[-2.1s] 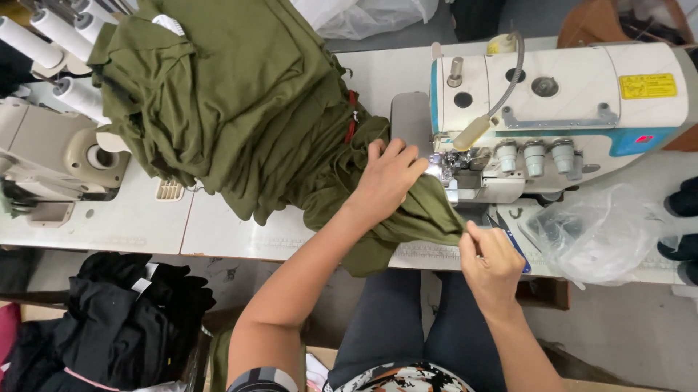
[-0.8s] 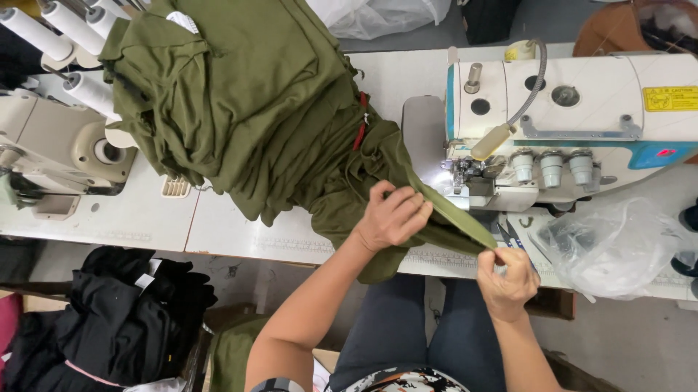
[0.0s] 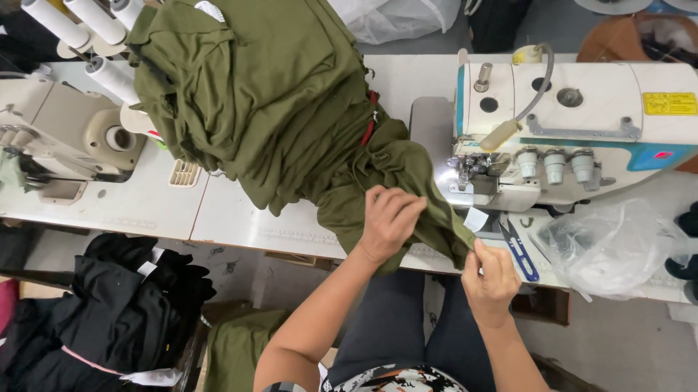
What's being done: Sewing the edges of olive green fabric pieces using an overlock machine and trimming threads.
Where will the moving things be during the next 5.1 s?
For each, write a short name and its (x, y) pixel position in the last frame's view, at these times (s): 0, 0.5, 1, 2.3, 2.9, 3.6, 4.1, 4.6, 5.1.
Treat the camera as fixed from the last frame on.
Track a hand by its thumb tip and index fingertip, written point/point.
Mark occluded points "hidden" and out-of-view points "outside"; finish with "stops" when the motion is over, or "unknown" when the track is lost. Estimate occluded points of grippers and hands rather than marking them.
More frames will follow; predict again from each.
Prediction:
olive green garment: (387, 196) (384, 193) (394, 191) (407, 205) (411, 213) (414, 215) (411, 214) (394, 207) (382, 195)
left hand: (423, 204)/(429, 200) (443, 196)/(452, 193) (447, 179)/(453, 186) (383, 153)/(382, 144) (368, 152)/(378, 157) (374, 164)/(374, 172) (376, 166)/(379, 174) (353, 135)/(348, 131) (446, 182)/(440, 183)
right hand: (477, 244)/(474, 245) (493, 229)/(484, 230) (501, 209)/(495, 211) (493, 239)/(500, 233) (531, 226)/(527, 231) (539, 236)/(530, 246) (533, 231)/(529, 239) (462, 239)/(459, 233) (467, 235)/(461, 228)

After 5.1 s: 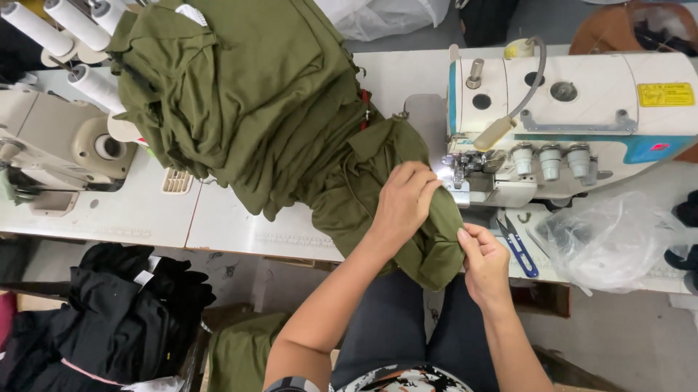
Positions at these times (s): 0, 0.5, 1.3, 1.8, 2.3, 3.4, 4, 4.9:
olive green garment: (376, 196) (380, 194) (385, 190) (387, 188) (389, 187) (385, 188) stops
left hand: (440, 181)/(434, 182) (441, 185)/(449, 173) (453, 162)/(447, 148) (455, 162)/(447, 151) (454, 162)/(447, 152) (450, 153)/(445, 140) (461, 201)/(458, 196) (449, 180)/(454, 177)
right hand: (463, 233)/(458, 226) (460, 228)/(455, 221) (463, 209)/(458, 208) (465, 209)/(460, 208) (464, 210)/(460, 206) (455, 212)/(455, 208) (459, 214)/(458, 209) (444, 201)/(447, 191)

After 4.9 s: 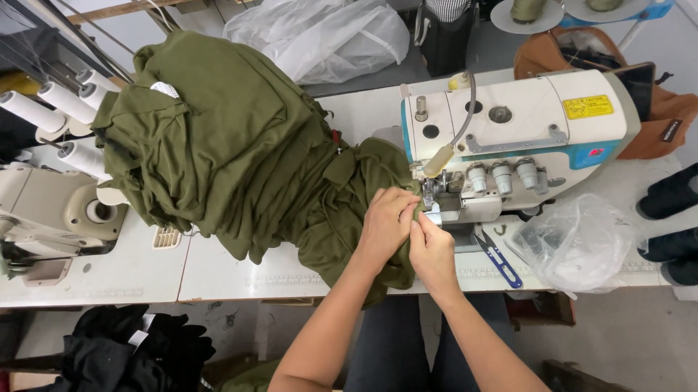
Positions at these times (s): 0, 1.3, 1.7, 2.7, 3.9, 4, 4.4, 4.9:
olive green garment: (354, 216) (356, 235) (376, 239) (365, 243) (364, 228) (362, 228) (360, 229) (356, 231)
blue thread snips: (498, 259) (489, 253) (489, 251) (435, 245) (504, 256) (503, 255) (502, 257) (450, 275)
left hand: (414, 205)/(418, 202) (387, 200)/(388, 196) (380, 187)/(381, 189) (367, 221)/(369, 218) (396, 240)/(411, 246) (395, 241)/(410, 246) (398, 249)/(408, 254) (405, 254)/(410, 257)
right hand: (415, 226)/(417, 215) (490, 263)/(501, 249) (498, 266)/(497, 258) (406, 247)/(430, 223) (495, 244)/(494, 243) (494, 246)/(494, 245) (490, 248)/(492, 247) (441, 273)/(448, 260)

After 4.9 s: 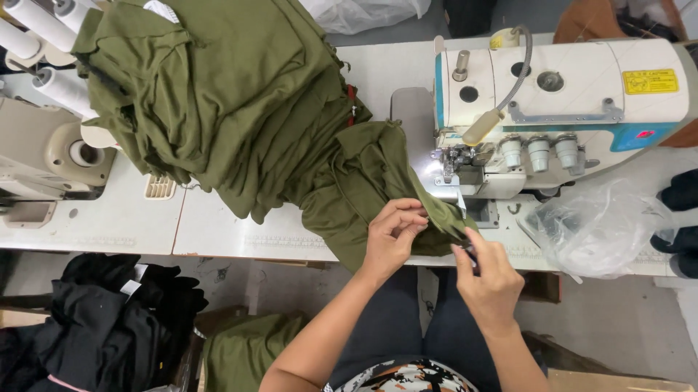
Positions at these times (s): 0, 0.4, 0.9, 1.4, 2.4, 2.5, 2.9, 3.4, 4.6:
olive green garment: (369, 194) (369, 192) (382, 198) (375, 195) (366, 219) (369, 222) (373, 231) (375, 231) (362, 232)
blue thread snips: (467, 246) (442, 232) (513, 228) (514, 233) (514, 233) (514, 233) (514, 233) (504, 224) (514, 250)
left hand: (421, 222)/(427, 225) (422, 225)/(428, 228) (427, 278)/(445, 285) (382, 239)/(385, 233) (308, 225)/(285, 213) (325, 212)/(323, 202) (395, 195)/(402, 195) (401, 195)/(406, 200) (453, 242)/(453, 245)
right hand: (457, 243)/(466, 232) (440, 234)/(448, 222) (507, 236)/(525, 225) (445, 238)/(459, 221) (447, 231)/(460, 221) (428, 232)/(444, 214) (446, 228)/(443, 224) (512, 233)/(513, 231) (504, 245)/(513, 243)

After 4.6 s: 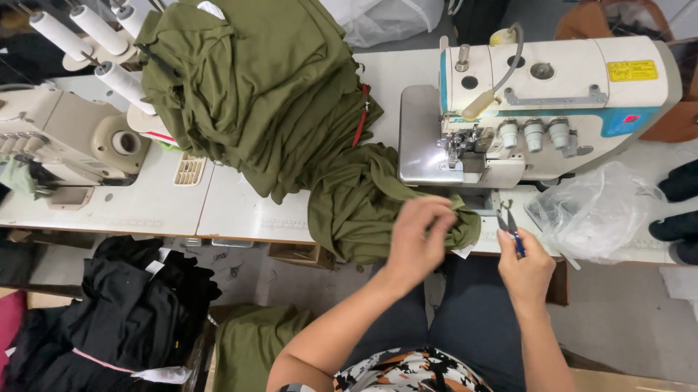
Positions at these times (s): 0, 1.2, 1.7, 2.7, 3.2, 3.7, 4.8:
olive green garment: (371, 207) (379, 222) (391, 226) (398, 227) (415, 226) (420, 220) (420, 200)
left hand: (453, 215)/(453, 218) (249, 230)/(249, 220) (261, 227)/(261, 218) (381, 182)/(383, 185) (426, 182)/(426, 178) (411, 149)/(410, 151) (428, 151)/(441, 150)
right hand: (505, 231)/(513, 230) (540, 206)/(539, 207) (546, 226)/(550, 212) (449, 196)/(442, 198) (483, 184)/(484, 185) (481, 181)/(486, 186) (507, 172)/(500, 176)

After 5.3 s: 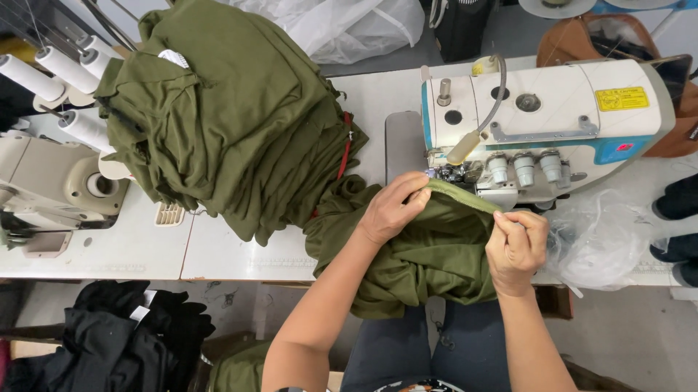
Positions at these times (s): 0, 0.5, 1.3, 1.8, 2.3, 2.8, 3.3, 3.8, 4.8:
olive green garment: (414, 248) (414, 250) (412, 259) (398, 259) (403, 260) (403, 258) (403, 261) (394, 261) (383, 255)
blue thread snips: (518, 261) (518, 261) (518, 261) (518, 261) (510, 246) (505, 236) (527, 252) (487, 241) (467, 272)
left hand: (420, 190)/(433, 190) (423, 195)/(433, 193) (442, 202)/(442, 200) (430, 206)/(431, 205) (432, 217)/(435, 212) (433, 216)/(437, 208) (441, 227)/(444, 224) (435, 233)/(438, 211) (446, 235)/(448, 215)
right hand: (504, 207)/(497, 216) (507, 207)/(499, 220) (462, 208)/(464, 213) (458, 244)/(457, 248) (487, 227)/(484, 225) (505, 243)/(517, 241) (511, 255)/(522, 268) (473, 236)/(473, 216) (470, 245)/(446, 232)

